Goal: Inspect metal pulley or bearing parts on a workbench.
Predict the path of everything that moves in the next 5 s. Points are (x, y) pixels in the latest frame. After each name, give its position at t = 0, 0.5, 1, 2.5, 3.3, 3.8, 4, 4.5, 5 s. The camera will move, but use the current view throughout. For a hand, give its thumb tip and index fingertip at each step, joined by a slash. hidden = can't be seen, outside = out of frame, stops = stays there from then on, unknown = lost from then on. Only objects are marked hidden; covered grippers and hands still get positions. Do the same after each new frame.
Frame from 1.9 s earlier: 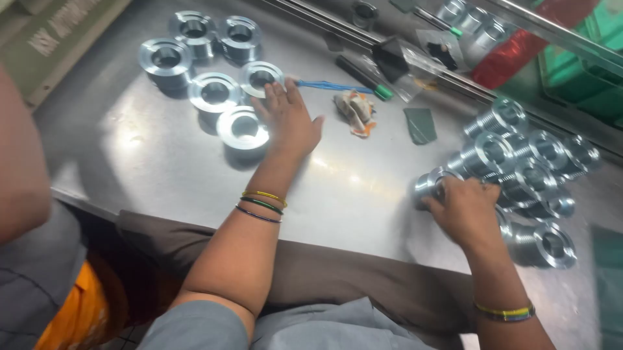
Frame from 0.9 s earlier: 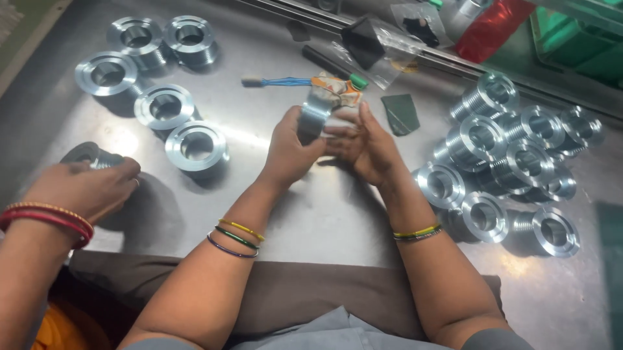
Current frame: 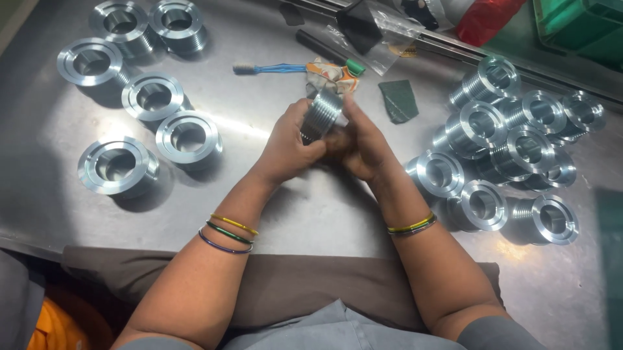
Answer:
grooved steel pulley: (321, 115) (315, 114) (321, 117) (285, 118) (309, 110) (318, 114) (318, 115) (319, 120) (322, 127)
left hand: (323, 141)/(325, 111) (324, 142)/(324, 110) (321, 142)/(320, 112) (268, 94)/(278, 92) (262, 89)/(307, 95) (297, 129)/(304, 112) (298, 128)/(301, 116) (299, 128)/(302, 124) (299, 116)/(300, 134)
right hand: (338, 106)/(327, 87) (340, 109)/(324, 89) (349, 96)/(310, 110) (303, 146)/(304, 90) (318, 117)/(330, 79) (351, 96)/(333, 87) (350, 97)/(331, 91) (349, 100)/(332, 101) (351, 105)/(334, 110)

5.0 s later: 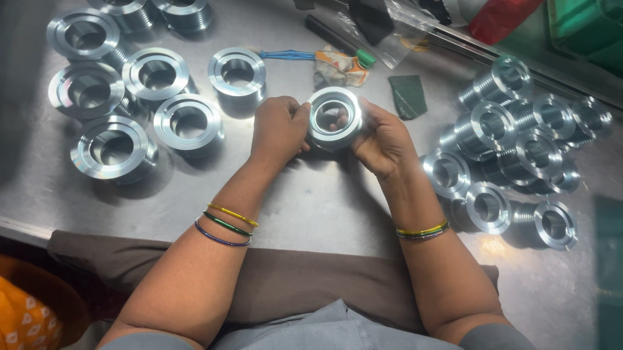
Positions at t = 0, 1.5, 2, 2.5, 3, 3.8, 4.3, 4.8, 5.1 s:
grooved steel pulley: (335, 119) (538, 211) (607, 208) (601, 179) (605, 175) (617, 163) stops
grooved steel pulley: (484, 207) (499, 212) (555, 206) (559, 182) (567, 178) (586, 168) stops
grooved steel pulley: (237, 77) hidden (280, 98) (273, 95) (278, 106) (333, 93) (335, 97) (329, 90) (301, 74)
left hand: (309, 105)/(308, 124) (318, 110)/(304, 110) (292, 111)/(269, 99) (296, 117)/(274, 111) (308, 122)/(294, 111) (332, 128)/(333, 95) (337, 127)/(338, 99) (348, 115)/(333, 92) (333, 94)/(305, 77)
right hand: (363, 99)/(345, 102) (487, 226)/(515, 187) (546, 226)/(582, 183) (567, 180)/(618, 161) (607, 123)/outside (366, 78)/(320, 94) (356, 90)/(329, 97) (359, 86)/(339, 90) (328, 56)/(324, 45)

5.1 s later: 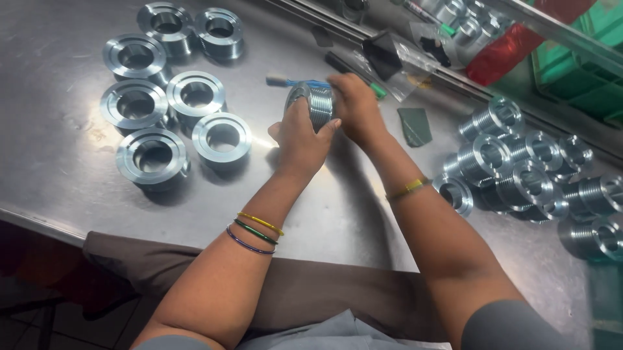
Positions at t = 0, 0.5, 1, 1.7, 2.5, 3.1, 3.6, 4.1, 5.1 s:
grooved steel pulley: (311, 106) (303, 106) (314, 115) (309, 119) (305, 98) (362, 124) (364, 126) (361, 128) (354, 131)
blue toothbrush: (308, 84) outside (355, 73) (380, 145) (388, 117) (322, 100) stops
white and orange rag: (353, 94) (366, 88) stops
left hand: (338, 123)/(312, 108) (341, 109)/(314, 104) (287, 95)/(310, 94) (270, 88)/(320, 98) (278, 97)/(319, 93) (361, 153)/(358, 129) (348, 157)/(353, 125) (352, 155)/(353, 127) (317, 89)/(350, 112)
right hand: (334, 89)/(330, 79) (399, 22)/(388, 20) (361, 65)/(371, 102) (357, 141)/(367, 152) (354, 102)/(368, 122) (386, 118)/(348, 131) (379, 115)/(348, 115) (373, 126)/(356, 113) (353, 128)/(348, 114)

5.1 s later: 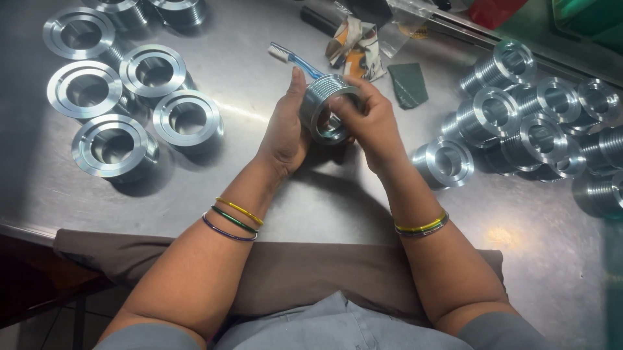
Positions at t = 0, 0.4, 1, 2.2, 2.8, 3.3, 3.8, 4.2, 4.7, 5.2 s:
grooved steel pulley: (331, 109) (311, 103) (309, 113) (411, 191) (575, 211) (578, 218) stops
grooved steel pulley: (187, 121) (187, 121) (187, 121) (287, 104) (283, 102) (322, 103) (319, 107) (321, 109) (322, 111) (327, 111)
left hand: (292, 62)/(333, 86) (267, 72)/(307, 83) (258, 69)/(327, 80) (316, 123)/(306, 98) (308, 119)/(289, 126) (331, 118)/(328, 97) (333, 127)/(330, 103) (334, 130)/(332, 101) (332, 131)/(329, 98) (335, 134)/(332, 107)
right hand: (337, 104)/(334, 87) (333, 126)/(334, 81) (308, 147)/(306, 118) (446, 178)/(422, 174) (548, 216)/(569, 215) (354, 88)/(319, 116) (343, 101)/(330, 80) (341, 108)/(335, 80) (352, 92)/(321, 93) (328, 126)/(333, 83)

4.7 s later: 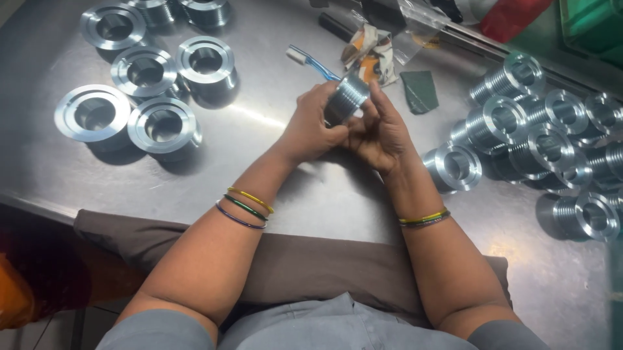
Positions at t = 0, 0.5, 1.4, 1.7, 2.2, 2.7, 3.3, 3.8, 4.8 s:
grooved steel pulley: (347, 100) (354, 99) (363, 101) (364, 101) (354, 106) (320, 95) (327, 92) (468, 183) (559, 172)
grooved steel pulley: (206, 64) (206, 64) (206, 64) (206, 64) (206, 64) (206, 64) (206, 64) (247, 75) (316, 93)
left hand: (350, 124)/(350, 91) (353, 126)/(352, 100) (356, 125)/(359, 98) (360, 123)/(364, 98) (324, 70)/(349, 85) (285, 71)/(320, 70) (305, 71)/(338, 76) (289, 83)/(280, 89) (308, 82)/(305, 73)
right hand: (374, 86)/(341, 87) (351, 115)/(356, 76) (386, 83)/(351, 89) (388, 86)/(357, 91) (380, 85)/(353, 101) (348, 124)/(344, 95) (395, 101)/(391, 87) (435, 216)/(453, 198) (546, 99)/(545, 86)

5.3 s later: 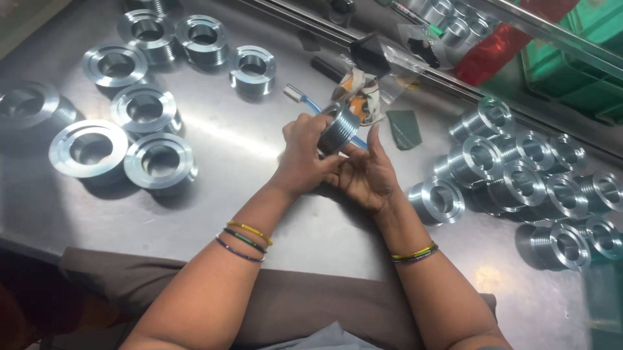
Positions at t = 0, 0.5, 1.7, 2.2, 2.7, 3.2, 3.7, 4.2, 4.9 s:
grooved steel pulley: (338, 130) (341, 136) (340, 145) (346, 146) (322, 136) (326, 136) (320, 157) (433, 253) hidden
grooved steel pulley: hidden hidden hidden (224, 112) (224, 112) (224, 112) (224, 112) (224, 112) (300, 120)
left hand: (339, 159)/(332, 122) (342, 159)/(337, 129) (340, 168)/(339, 136) (340, 171)/(341, 134) (292, 114)/(312, 122) (299, 109)/(311, 118) (284, 97)/(345, 125) (308, 130)/(296, 110) (312, 111)/(306, 105)
right hand: (380, 124)/(320, 139) (339, 157)/(352, 112) (340, 159)/(346, 120) (371, 128)/(344, 132) (350, 146)/(335, 138) (331, 157)/(349, 106) (314, 181)/(313, 146) (412, 274)/(424, 254) (421, 153)/(427, 130)

